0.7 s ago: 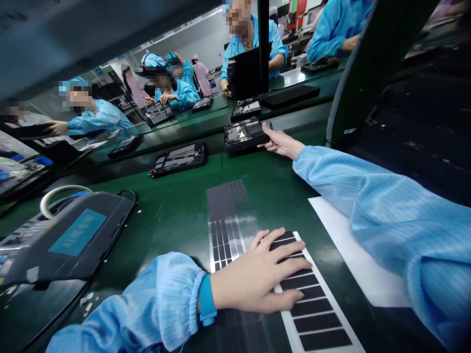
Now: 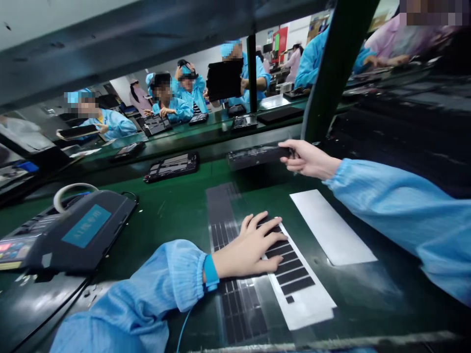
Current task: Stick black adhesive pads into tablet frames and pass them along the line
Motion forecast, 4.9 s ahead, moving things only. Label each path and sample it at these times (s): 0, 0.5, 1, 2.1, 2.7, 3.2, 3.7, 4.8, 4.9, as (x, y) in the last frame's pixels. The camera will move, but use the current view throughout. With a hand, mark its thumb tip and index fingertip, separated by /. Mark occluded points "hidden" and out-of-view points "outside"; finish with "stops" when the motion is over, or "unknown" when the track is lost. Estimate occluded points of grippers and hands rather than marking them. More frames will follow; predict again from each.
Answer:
black tablet frame: (258, 156) (283, 180) (326, 220) (326, 226) stops
black tweezers: hidden hidden (419, 204) (329, 190) (324, 196) (321, 202) (235, 183) (291, 177) (291, 189)
left hand: (281, 261)/(287, 240) (276, 252)/(277, 235) (280, 251)/(279, 240) (287, 226)/(279, 218) (275, 226)/(284, 219) (280, 229)/(290, 234) (238, 215)/(239, 212) (256, 216)/(253, 203) (275, 226)/(271, 214)

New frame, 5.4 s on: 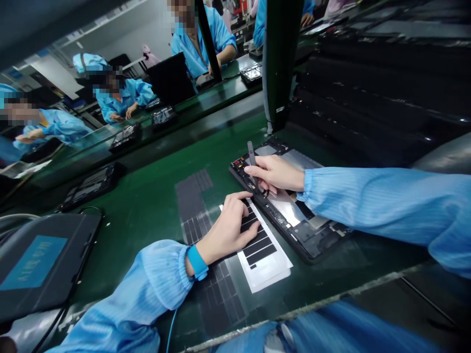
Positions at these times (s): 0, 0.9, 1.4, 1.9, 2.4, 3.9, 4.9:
black tablet frame: (288, 199) (288, 199) (288, 199) (298, 199) (279, 178) (146, 168) (146, 168)
black tweezers: (253, 164) (256, 160) (257, 160) (273, 142) (288, 125) (257, 164) (267, 214)
left hand: (257, 222)/(249, 221) (255, 221)/(260, 220) (263, 229)/(268, 214) (251, 184)/(239, 200) (240, 153)/(225, 157) (253, 229)/(255, 202) (249, 235)/(252, 217)

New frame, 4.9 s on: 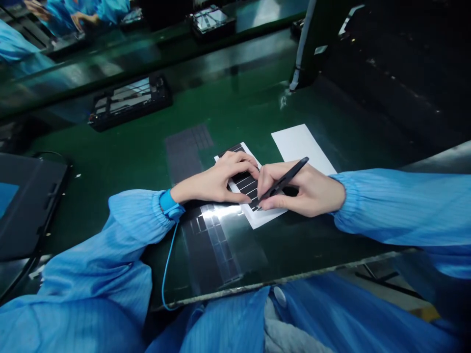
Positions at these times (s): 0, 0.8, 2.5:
black tablet frame: hidden (309, 4) (282, 18)
black tweezers: (283, 181) (272, 175) hidden
left hand: (252, 203)/(257, 185) (257, 199)/(256, 183) (267, 208)/(255, 180)
right hand: (259, 207)/(264, 199) (252, 195)/(264, 194) (263, 26)/(272, 26)

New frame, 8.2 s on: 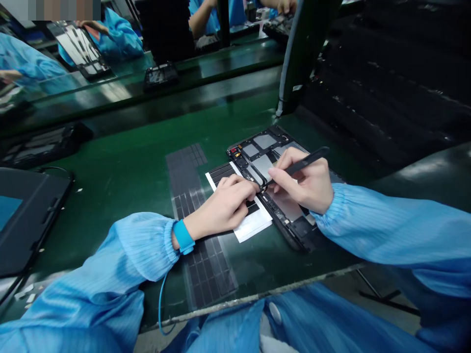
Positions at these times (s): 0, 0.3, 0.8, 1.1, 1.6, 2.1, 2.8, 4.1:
black tweezers: (297, 167) (294, 165) (294, 164) (289, 165) (296, 161) (296, 155) (190, 146) (252, 155)
left hand: (239, 204)/(250, 205) (241, 200)/(249, 200) (240, 202)/(250, 205) (241, 203)/(252, 206) (241, 202)/(250, 205) (242, 203)/(253, 205) (198, 181)/(191, 164) (253, 212)/(244, 203)
right hand: (269, 172)/(283, 181) (268, 170)/(282, 179) (267, 170)/(279, 179) (265, 172)/(279, 179) (267, 167)/(284, 175) (267, 160)/(280, 165) (180, 153)/(188, 154) (243, 166)/(251, 171)

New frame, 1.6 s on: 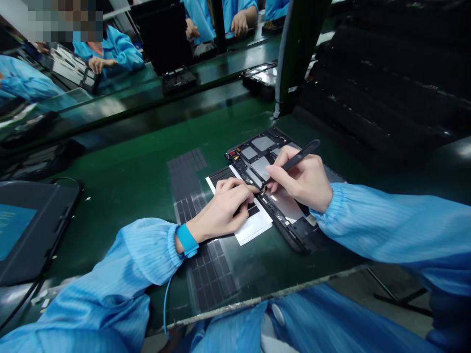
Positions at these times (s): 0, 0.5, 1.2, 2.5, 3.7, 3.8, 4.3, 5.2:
black tablet frame: (280, 186) (280, 186) (280, 186) (280, 186) (280, 186) (280, 186) (280, 186) (278, 169)
black tweezers: (292, 163) (291, 157) (190, 152) (250, 158) (253, 150) (252, 151) (259, 150) (308, 110)
left hand: (241, 205)/(250, 208) (242, 206)/(253, 208) (199, 186)/(192, 169) (253, 215)/(244, 207) (254, 220)/(261, 225) (256, 224)/(261, 228) (267, 228)/(266, 222) (239, 134)/(224, 145)
right hand: (264, 170)/(282, 177) (263, 164)/(277, 168) (181, 159)/(188, 160) (241, 170)/(250, 174) (243, 157)/(245, 162) (242, 156)/(246, 161) (252, 144)/(261, 157) (297, 116)/(299, 137)

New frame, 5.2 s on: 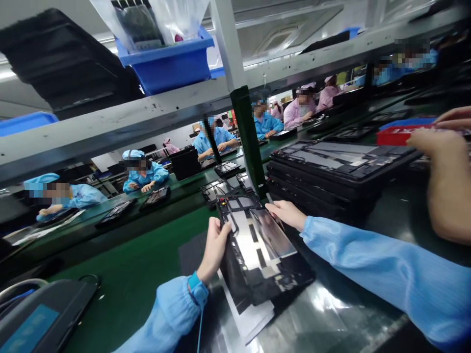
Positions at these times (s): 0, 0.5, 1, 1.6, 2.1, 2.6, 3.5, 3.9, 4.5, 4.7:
black tablet frame: (259, 245) (154, 215) (147, 231) (139, 241) stops
black tablet frame: (218, 190) (218, 190) (218, 190) (203, 203) (235, 220) (257, 257) stops
black tweezers: (271, 201) (267, 226) (266, 223) (274, 214) (283, 204) (278, 219) (267, 252) (266, 235) (266, 221) (219, 220)
left hand: (230, 222)/(221, 231) (142, 219)/(139, 221) (154, 226)/(151, 228) (193, 210)/(194, 212) (227, 261)/(230, 262) (248, 306)/(251, 284) (242, 303)/(253, 293) (247, 272)/(242, 266) (248, 279)/(256, 281) (222, 268)/(227, 266)
right hand: (266, 205)/(273, 217) (260, 229)/(267, 236) (258, 230)/(269, 232) (219, 196)/(221, 197) (267, 209)/(275, 215) unknown

